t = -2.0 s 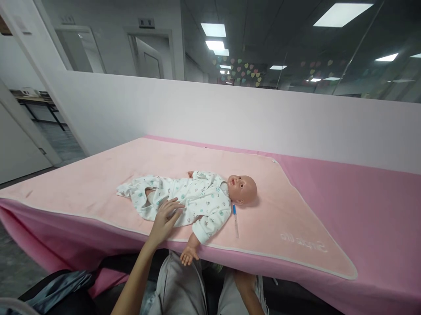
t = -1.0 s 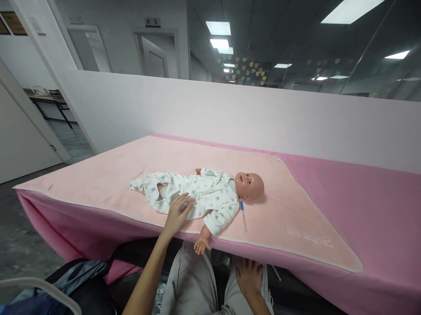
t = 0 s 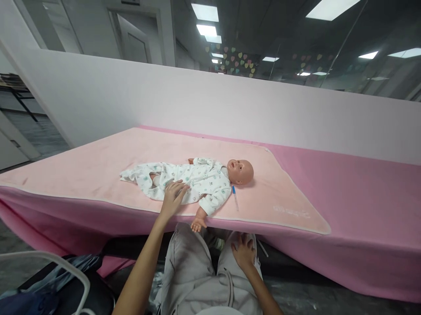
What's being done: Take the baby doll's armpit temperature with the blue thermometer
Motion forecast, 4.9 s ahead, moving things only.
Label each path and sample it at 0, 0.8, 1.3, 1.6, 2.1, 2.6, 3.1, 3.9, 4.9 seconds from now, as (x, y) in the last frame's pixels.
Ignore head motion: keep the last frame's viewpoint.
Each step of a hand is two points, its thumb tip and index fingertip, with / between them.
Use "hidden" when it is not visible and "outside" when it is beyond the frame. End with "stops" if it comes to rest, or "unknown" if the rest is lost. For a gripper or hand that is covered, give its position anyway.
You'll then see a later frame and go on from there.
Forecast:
left hand: (187, 188)/(190, 189) (216, 159)/(217, 169) (217, 171)/(219, 172) (216, 170)/(219, 171) (216, 169)/(217, 171) (217, 169)/(219, 171) (199, 161)/(203, 165) (202, 174)/(204, 176) (201, 175)/(204, 176)
right hand: (235, 247)/(239, 235) (220, 169)/(214, 165) (218, 173)/(215, 168) (219, 174)/(215, 167) (219, 172)/(215, 164) (219, 171)/(215, 165) (220, 174)/(215, 168) (204, 179)/(203, 178) (204, 179)/(201, 179)

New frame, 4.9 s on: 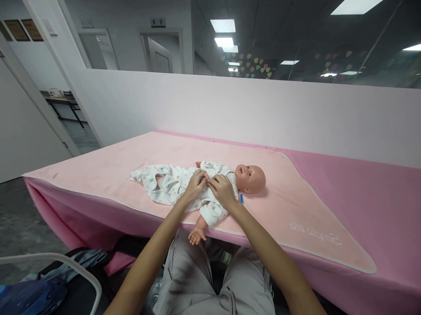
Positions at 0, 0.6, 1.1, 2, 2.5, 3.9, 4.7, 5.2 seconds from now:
left hand: (206, 178)/(209, 181) (207, 179)/(207, 181) (207, 179)/(208, 181) (209, 182)/(212, 181) (207, 183)/(210, 178) (192, 185)/(195, 186) stops
right hand: (208, 183)/(206, 183) (212, 184)/(209, 181) (210, 184)/(207, 182) (213, 181)/(210, 180) (212, 180)/(210, 178) (202, 188)/(198, 188) (195, 187)/(191, 187) (195, 186)/(192, 186)

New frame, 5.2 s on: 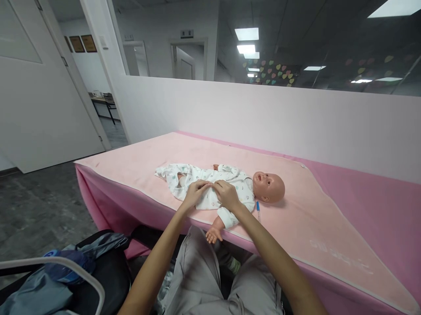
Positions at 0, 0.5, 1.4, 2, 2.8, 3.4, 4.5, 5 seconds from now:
blue-capped thermometer: (259, 214) (259, 214) (259, 214) (259, 214) (259, 214) (271, 202) hidden hidden
white patterned baby onesie: (211, 190) (211, 190) (211, 191) (211, 191) (216, 190) (217, 190) (221, 189) (220, 190)
left hand: (210, 184)/(213, 185) (210, 185)/(212, 185) (210, 186)/(214, 187) (210, 186)/(214, 187) (226, 170)/(231, 168) (238, 171)/(238, 176) (234, 166)/(232, 170) (233, 166)/(229, 172)
right hand: (214, 187)/(210, 187) (212, 190)/(210, 190) (212, 188)/(212, 185) (212, 188)/(212, 186) (258, 223)/(261, 224) (285, 213)/(280, 213) (240, 179)/(236, 181) (249, 174)/(246, 175)

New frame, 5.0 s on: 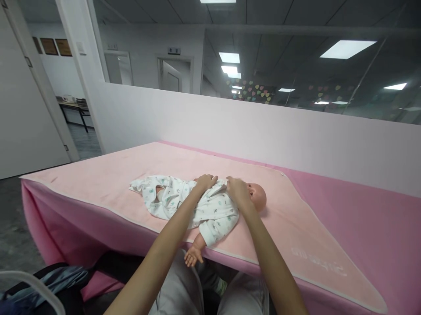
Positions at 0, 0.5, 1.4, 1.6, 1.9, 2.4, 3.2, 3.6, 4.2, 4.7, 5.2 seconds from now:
right hand: (233, 184)/(229, 185) (257, 181)/(250, 184) (259, 187)/(249, 187) (258, 187)/(249, 186) (258, 187)/(248, 187) (259, 187)/(248, 187) (258, 187)/(248, 186) (258, 187)/(249, 186) (258, 187)/(249, 186) (258, 187)/(249, 186) (265, 183)/(261, 182)

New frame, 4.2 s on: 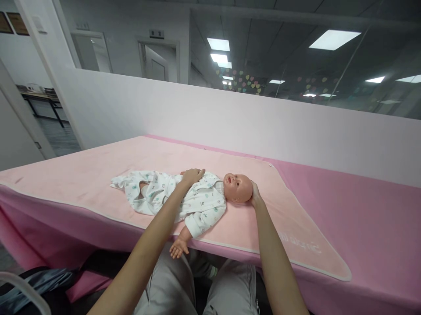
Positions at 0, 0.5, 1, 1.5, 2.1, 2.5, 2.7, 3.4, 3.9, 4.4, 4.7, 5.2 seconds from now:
right hand: (244, 178)/(236, 178) (245, 178)/(236, 178) (251, 174)/(247, 174) (247, 178)/(237, 178) stops

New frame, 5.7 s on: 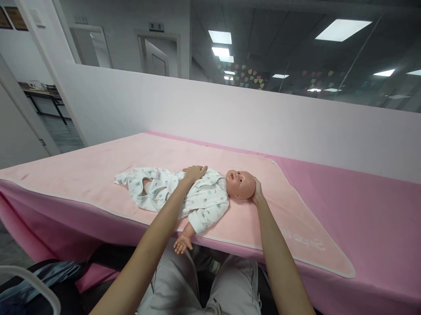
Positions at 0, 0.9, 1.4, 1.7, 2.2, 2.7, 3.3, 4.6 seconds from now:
left hand: (207, 167)/(204, 174) (207, 167)/(204, 175) (207, 167)/(204, 175) (206, 167)/(204, 173) (212, 176)/(212, 180) (210, 174)/(210, 178) (208, 170)/(207, 174) (210, 177)/(214, 172)
right hand: (250, 175)/(240, 175) (251, 175)/(240, 175) (251, 175)/(240, 174) (250, 175)/(240, 175) (256, 174)/(252, 174) (217, 187)/(214, 190) (217, 177)/(213, 179) (245, 174)/(241, 174)

